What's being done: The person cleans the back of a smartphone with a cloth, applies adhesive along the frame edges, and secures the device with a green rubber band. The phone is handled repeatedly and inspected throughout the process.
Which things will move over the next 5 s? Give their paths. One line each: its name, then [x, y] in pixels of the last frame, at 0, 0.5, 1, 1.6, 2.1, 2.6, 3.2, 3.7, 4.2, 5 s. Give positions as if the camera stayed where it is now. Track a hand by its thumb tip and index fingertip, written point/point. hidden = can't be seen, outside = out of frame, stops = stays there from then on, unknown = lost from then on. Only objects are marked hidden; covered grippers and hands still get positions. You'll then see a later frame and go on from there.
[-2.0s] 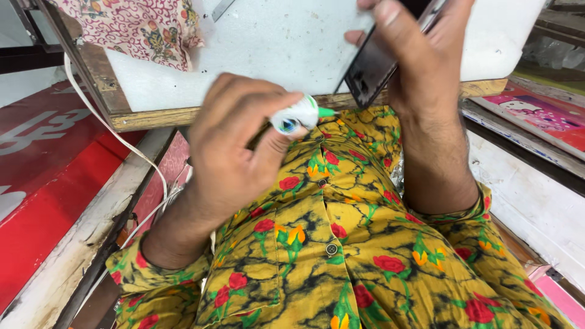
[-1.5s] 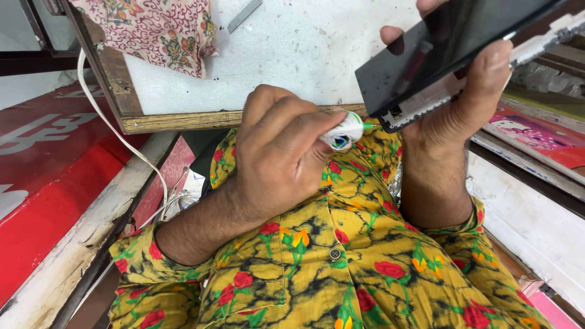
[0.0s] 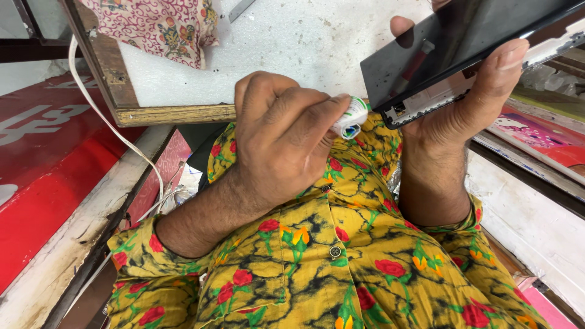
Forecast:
black smartphone: [466, 48] [463, 48] [460, 45] [449, 50] [448, 51] [447, 52] [446, 53] [437, 52] [433, 53] [486, 74]
white glue tube with green nozzle: [351, 117] [348, 109] [337, 92] [336, 87] [338, 85] [333, 79] [339, 92] [336, 81] [336, 83] [262, 41]
left hand: [336, 124]/[345, 99] [326, 114]/[339, 87] [318, 102]/[330, 75] [323, 101]/[331, 69] [322, 100]/[329, 73] [316, 95]/[325, 67] [319, 104]/[329, 80] [318, 94]/[327, 70] [313, 98]/[326, 74] [340, 133]/[332, 69]
right hand: [518, 53]/outside [517, 53]/[492, 0] [507, 43]/[494, 13] [484, 32]/outside [486, 32]/outside [480, 37]/outside [482, 35]/[513, 1] [471, 16]/outside [465, 17]/outside [509, 92]/[564, 37]

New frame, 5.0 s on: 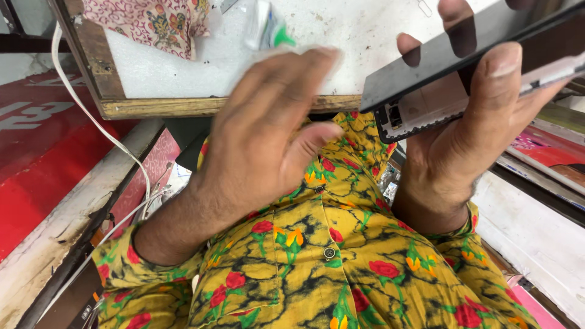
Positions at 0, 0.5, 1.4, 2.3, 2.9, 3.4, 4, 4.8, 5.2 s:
black smartphone: [471, 62] [464, 67] [410, 151] [388, 60] [403, 59] [404, 92] [401, 85] [388, 14] [387, 12]
white glue tube with green nozzle: [267, 27] [267, 27] [267, 27] [267, 27] [267, 27] [256, 39] [230, 50] [383, 56] [391, 33]
left hand: [328, 122]/[319, 54] [362, 137]/[361, 88] [348, 256]/[385, 216] [373, 164]/[333, 56] [312, 110]/[267, 22] [248, 57]/outside [239, 73]/[221, 25] [330, 56]/[368, 12] [331, 38]/outside
right hand: [492, 77]/[544, 25] [513, 77]/[497, 13] [551, 193]/outside [430, 104]/outside [418, 105]/outside [430, 141]/outside [383, 149]/outside [345, 48]/outside [346, 51]/outside

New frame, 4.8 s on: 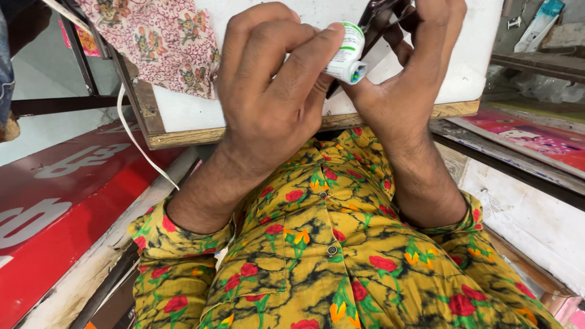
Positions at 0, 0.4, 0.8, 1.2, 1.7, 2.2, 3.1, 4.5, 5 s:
black smartphone: [370, 27] [372, 26] [365, 32] [363, 33] [355, 36] [358, 35] [370, 33] hidden hidden
white glue tube with green nozzle: [346, 53] [353, 39] [349, 35] [348, 37] [335, 43] [333, 53] [327, 62] [343, 72] [333, 86]
left hand: [320, 64]/[335, 24] [320, 50]/[339, 16] [319, 42]/[339, 13] [317, 49]/[339, 16] [331, 45]/[331, 29] [329, 53]/[325, 36] [336, 70]/[323, 52] [326, 78]/[334, 60] [318, 91]/[327, 75]
right hand: [341, 60]/outside [343, 62]/[405, 2] [340, 56]/[398, 6] [335, 53]/[395, 12] [341, 50]/[396, 10] [340, 49]/[399, 4] [394, 40]/outside unknown

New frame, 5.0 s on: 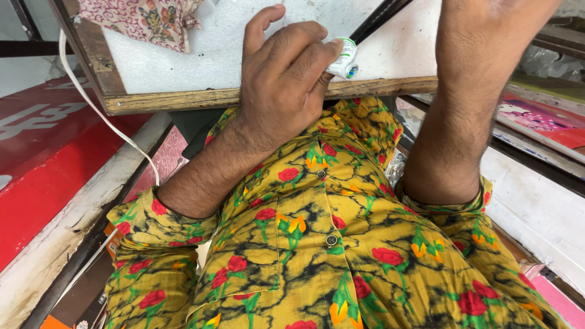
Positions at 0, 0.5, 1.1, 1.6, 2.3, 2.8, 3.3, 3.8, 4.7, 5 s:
black smartphone: hidden [398, 12] [420, 11] [418, 20] [425, 37] [386, 45] [394, 77] [378, 87] [343, 80] [356, 76]
white glue tube with green nozzle: [343, 58] [338, 61] hidden hidden outside stops
left hand: [323, 63]/[336, 45] [324, 63]/[330, 44] [343, 74]/[334, 9] [358, 85]/[366, 25] [331, 129]/[345, 71] [299, 81]/[295, 70] [313, 92]/[303, 71] [346, 108]/[345, 77] [339, 98]/[327, 67] [354, 95]/[338, 70]

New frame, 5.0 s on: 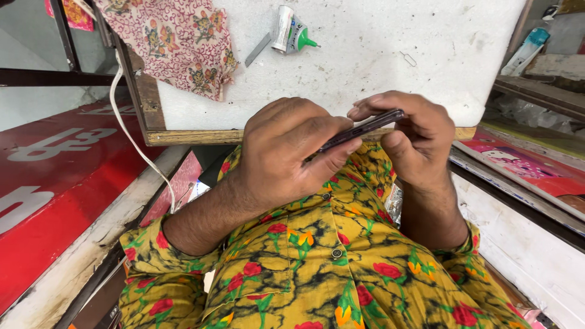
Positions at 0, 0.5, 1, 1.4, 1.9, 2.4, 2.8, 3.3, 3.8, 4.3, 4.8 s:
black smartphone: [356, 131] [369, 113] [366, 102] [274, 104] [239, 107] [315, 144] [331, 96] [262, 78] [272, 89] [286, 80] [315, 93]
white glue tube with green nozzle: [292, 33] [292, 33] [292, 33] [292, 33] [323, 26] [411, 17] stops
left hand: [354, 146]/[342, 127] [369, 126]/[354, 109] [356, 125]/[345, 109] [266, 95]/[263, 82] [221, 98]/[224, 84] [328, 125]/[331, 109] [286, 96]/[280, 98] [213, 73]/[271, 14] [244, 100]/[308, 74] [299, 107]/[320, 76] [324, 120]/[332, 104]
right hand: [390, 134]/[375, 106] [410, 103]/[390, 101] [373, 104]/[378, 93] [386, 55]/[373, 61] [324, 45]/[337, 16] [360, 106]/[361, 116] [408, 79]/[375, 87] [317, 139]/[295, 117] [307, 162]/[291, 137] [314, 155]/[303, 125] [369, 120]/[351, 135]

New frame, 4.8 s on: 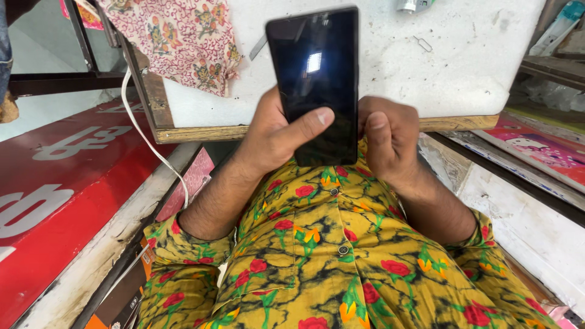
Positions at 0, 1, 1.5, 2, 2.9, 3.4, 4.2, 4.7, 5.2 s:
black smartphone: [317, 87] [364, 121] [346, 119] [345, 105] [334, 100] [329, 99] [312, 76] [327, 83] [310, 89]
left hand: [327, 115]/[336, 98] [356, 152]/[363, 119] [344, 150]/[344, 129] [347, 138]/[343, 113] [331, 122]/[340, 95] [326, 118]/[334, 78] [314, 96]/[315, 58] [323, 108]/[324, 70] [306, 104]/[315, 63]
right hand: [374, 113]/[358, 129] [446, 22]/outside unknown

